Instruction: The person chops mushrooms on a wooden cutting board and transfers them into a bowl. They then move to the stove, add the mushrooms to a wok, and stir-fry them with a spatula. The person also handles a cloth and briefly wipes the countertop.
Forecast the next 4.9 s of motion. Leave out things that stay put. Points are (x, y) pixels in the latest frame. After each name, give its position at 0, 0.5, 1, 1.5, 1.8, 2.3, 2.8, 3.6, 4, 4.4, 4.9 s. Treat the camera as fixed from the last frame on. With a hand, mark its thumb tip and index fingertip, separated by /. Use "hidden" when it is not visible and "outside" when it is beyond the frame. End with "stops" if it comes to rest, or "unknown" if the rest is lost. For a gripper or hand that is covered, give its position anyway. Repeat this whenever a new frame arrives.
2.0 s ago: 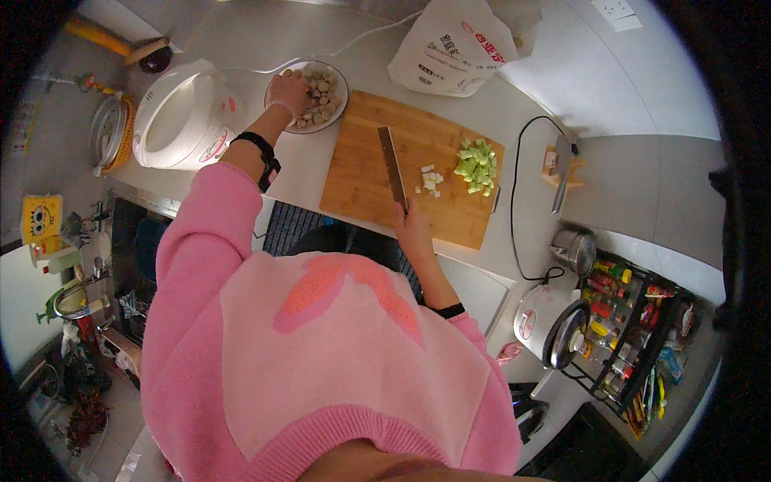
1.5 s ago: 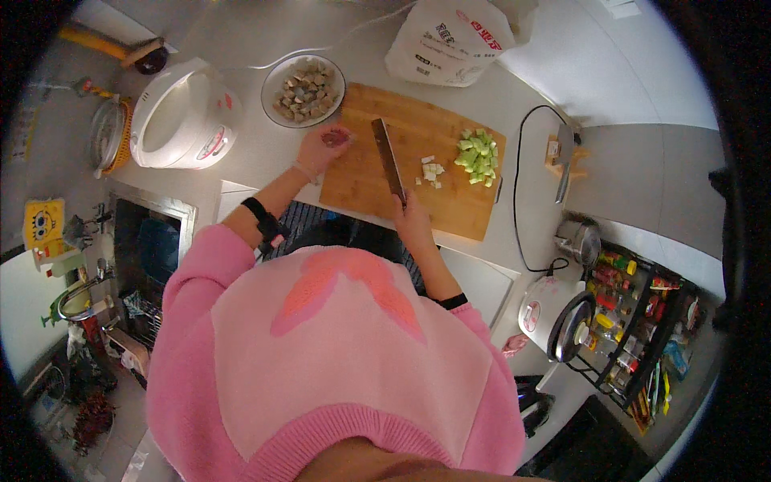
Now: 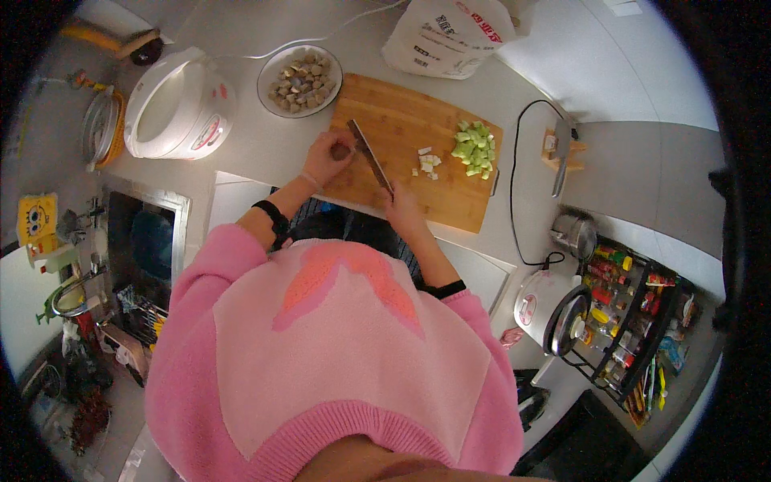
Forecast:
cleaver with black handle: (372, 160) (395, 156) (389, 155) (383, 153) (376, 164) (371, 168) (363, 161) (375, 159) (381, 160) (390, 158) (386, 156)
mushroom piece: (341, 151) (346, 118) hidden hidden hidden hidden hidden hidden hidden hidden hidden
mushroom piece: hidden hidden hidden (328, 129) (356, 148) (353, 150) (350, 149) (348, 148) (354, 150) (299, 82) hidden
left hand: (350, 157)/(347, 143) (352, 125)/(352, 111) (287, 88)/(276, 83) (345, 129)/(341, 118) (354, 155)/(351, 144) (352, 156)/(349, 144) (351, 155)/(348, 145) (352, 155)/(351, 138) (360, 152)/(359, 141) (308, 80)/(307, 75) (283, 96)/(283, 86)
right hand: (383, 191)/(389, 188) (397, 189)/(403, 186) (396, 190)/(402, 188) (392, 190)/(397, 186) (387, 198)/(395, 198) (384, 204)/(390, 201) (377, 194)/(383, 191) (387, 195)/(393, 191) (390, 192)/(396, 188) stops

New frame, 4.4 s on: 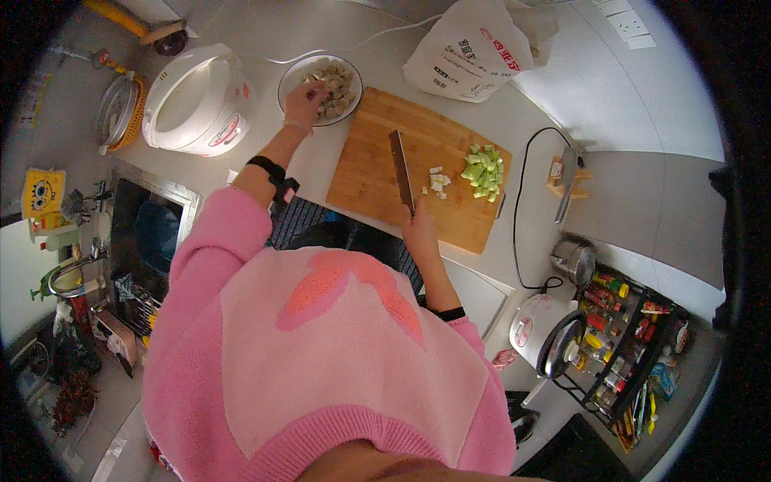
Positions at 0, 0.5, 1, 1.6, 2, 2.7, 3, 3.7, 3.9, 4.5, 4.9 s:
cleaver with black handle: (401, 174) (398, 172) (396, 173) (383, 163) (396, 171) (378, 149) stops
shallow white bowl: (320, 90) (320, 90) (320, 90) (313, 94) (358, 136) (462, 432) (472, 451) (524, 425) (525, 412) (522, 405) (534, 392)
pile of chopped mushrooms: (329, 92) (329, 92) (322, 92) (318, 96) (378, 152) (460, 458) (470, 469) (521, 443) (522, 434) (520, 437) (530, 423)
left hand: (325, 90)/(324, 85) (298, 104)/(299, 94) (297, 94)/(292, 81) (290, 121)/(286, 116) (301, 145)/(307, 131) (463, 389)/(469, 384) (482, 417)/(483, 415) (528, 392)/(531, 390) (524, 373)/(522, 375) (512, 367)/(515, 360) (521, 352)/(525, 345)
right hand: (406, 208)/(412, 207) (401, 206)/(408, 207) (401, 207)/(406, 207) (387, 197)/(395, 178) (394, 198)/(398, 186) (449, 452)/(443, 431) (442, 481)/(446, 477) outside outside outside outside

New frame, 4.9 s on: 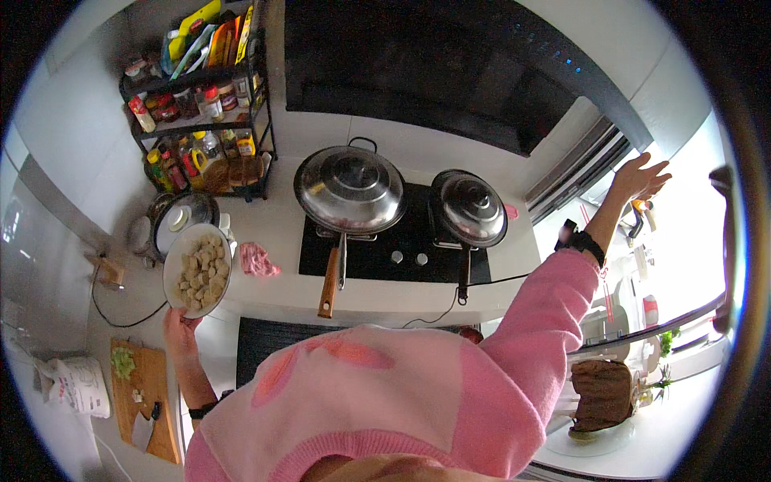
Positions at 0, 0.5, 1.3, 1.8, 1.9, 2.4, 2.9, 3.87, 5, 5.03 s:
shallow white bowl: (198, 270) (219, 265) (231, 259) (265, 240) (268, 239) (271, 258) (290, 227) (302, 176) (281, 222) (280, 223)
large steel wok lid: (349, 189) (351, 189) (412, 177) (544, 249) (543, 256) (518, 267) (511, 265) stops
long metal spatula: (343, 255) (343, 255) (343, 255) (343, 255) (343, 255) (343, 255) (343, 255) (343, 255) (408, 201) (411, 200)
pile of chopped mushrooms: (202, 274) (223, 266) (236, 261) (279, 242) (283, 242) (287, 260) (306, 231) (323, 195) (338, 201) (338, 201)
left hand: (178, 307)/(181, 296) (194, 297)/(198, 290) (202, 287)/(206, 280) (234, 270)/(236, 266) (236, 271)/(238, 268) (244, 292)/(248, 285) (257, 249)/(258, 250) (292, 160)/(288, 165) (255, 244)/(258, 241) (255, 244)/(258, 242)
right hand: (647, 150)/(667, 163) (362, 168)/(367, 156) (434, 156)/(440, 143) (561, 242)/(568, 240) (558, 250)/(563, 253) (530, 257)/(533, 259) (526, 256)/(528, 254) (453, 264)/(450, 256) (426, 231)/(425, 213) (429, 228)/(427, 213)

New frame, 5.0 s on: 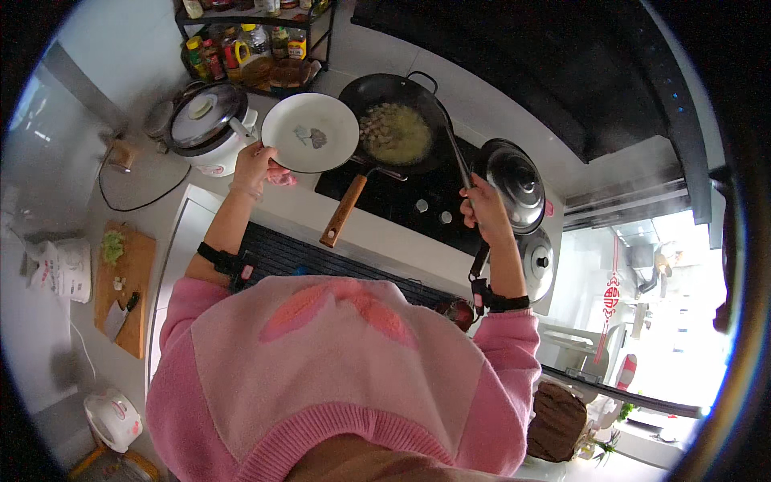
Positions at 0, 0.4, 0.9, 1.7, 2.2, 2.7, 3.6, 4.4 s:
shallow white bowl: (310, 133) (310, 135) (316, 123) (315, 114) (317, 115) (326, 116) (355, 107) (364, 94)
long metal spatula: (457, 153) (434, 171) (414, 151) (417, 176) (409, 162) (424, 173) (422, 157) (428, 148)
left hand: (275, 148)/(279, 146) (276, 153)/(281, 150) (280, 136)/(283, 132) (282, 125)/(284, 125) (284, 126)/(287, 125) (294, 124)/(297, 123) (331, 106)/(332, 111) (352, 83)/(344, 80)
right hand: (467, 189)/(469, 173) (450, 188)/(444, 193) (438, 188)/(427, 189) (431, 192)/(429, 199) (429, 200)/(427, 210) (445, 198)/(439, 203) (452, 197)/(441, 193) (433, 202)/(438, 186)

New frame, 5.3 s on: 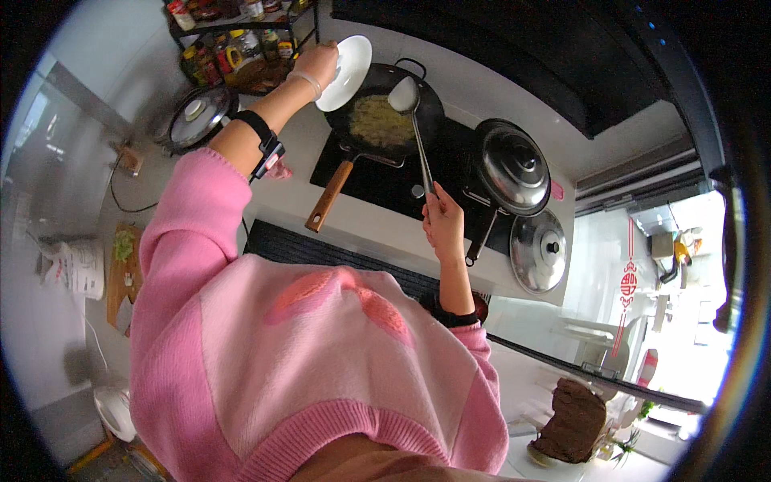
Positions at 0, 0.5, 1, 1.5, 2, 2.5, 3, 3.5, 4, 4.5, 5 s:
shallow white bowl: (345, 72) (304, 48) (252, 98) (275, 86) (281, 73) (233, 116) (251, 188) (270, 178) (275, 173) (275, 158) (277, 156)
long metal spatula: (419, 142) (416, 144) (409, 138) (415, 144) (415, 144) (429, 138) (412, 151) (383, 151) (394, 144) (440, 149) (404, 151)
left hand: (329, 58)/(326, 49) (267, 57)/(271, 59) (227, 121)/(232, 122) (251, 109)/(257, 110) (257, 96)/(263, 99) (198, 144)/(202, 143) (224, 204)/(229, 202) (249, 197)/(253, 195) (259, 195)/(261, 191) (260, 178)/(256, 173) (264, 177)/(261, 180)
right hand: (429, 195)/(434, 182) (431, 195)/(434, 182) (426, 185)/(429, 174) (429, 189)/(432, 178) (429, 191)/(433, 180) (446, 176)/(450, 166) (426, 171)/(429, 165) (422, 199)/(422, 179) (413, 182)/(416, 165) (448, 175)/(455, 169) (416, 176)/(416, 168)

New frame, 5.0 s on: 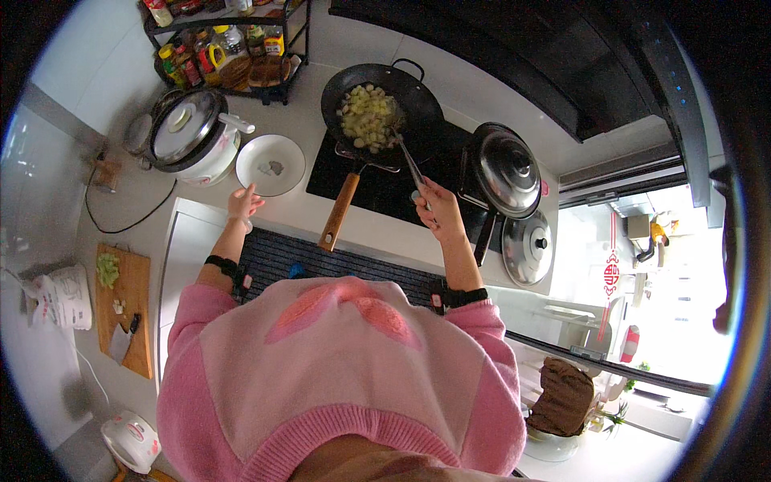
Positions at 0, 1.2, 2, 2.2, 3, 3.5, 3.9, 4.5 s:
long metal spatula: (408, 159) (406, 144) (385, 149) (387, 154) (380, 177) (390, 180) (361, 173) (421, 152)
yellow vegetable chunk: hidden hidden hidden hidden (340, 135) (337, 131) (296, 133) (261, 177)
left hand: (252, 185)/(249, 187) (194, 219)/(195, 217) (197, 219)/(198, 217) (200, 218)/(202, 217) (286, 166)/(286, 162) (313, 132)/(311, 128) (291, 130)/(294, 136) (254, 168)/(247, 160)
right hand: (423, 186)/(419, 176) (426, 184)/(424, 171) (397, 190)/(403, 172) (400, 197)/(407, 180) (409, 236)/(411, 212) (430, 229)/(419, 215) (406, 233)/(399, 213) (433, 203)/(439, 184)

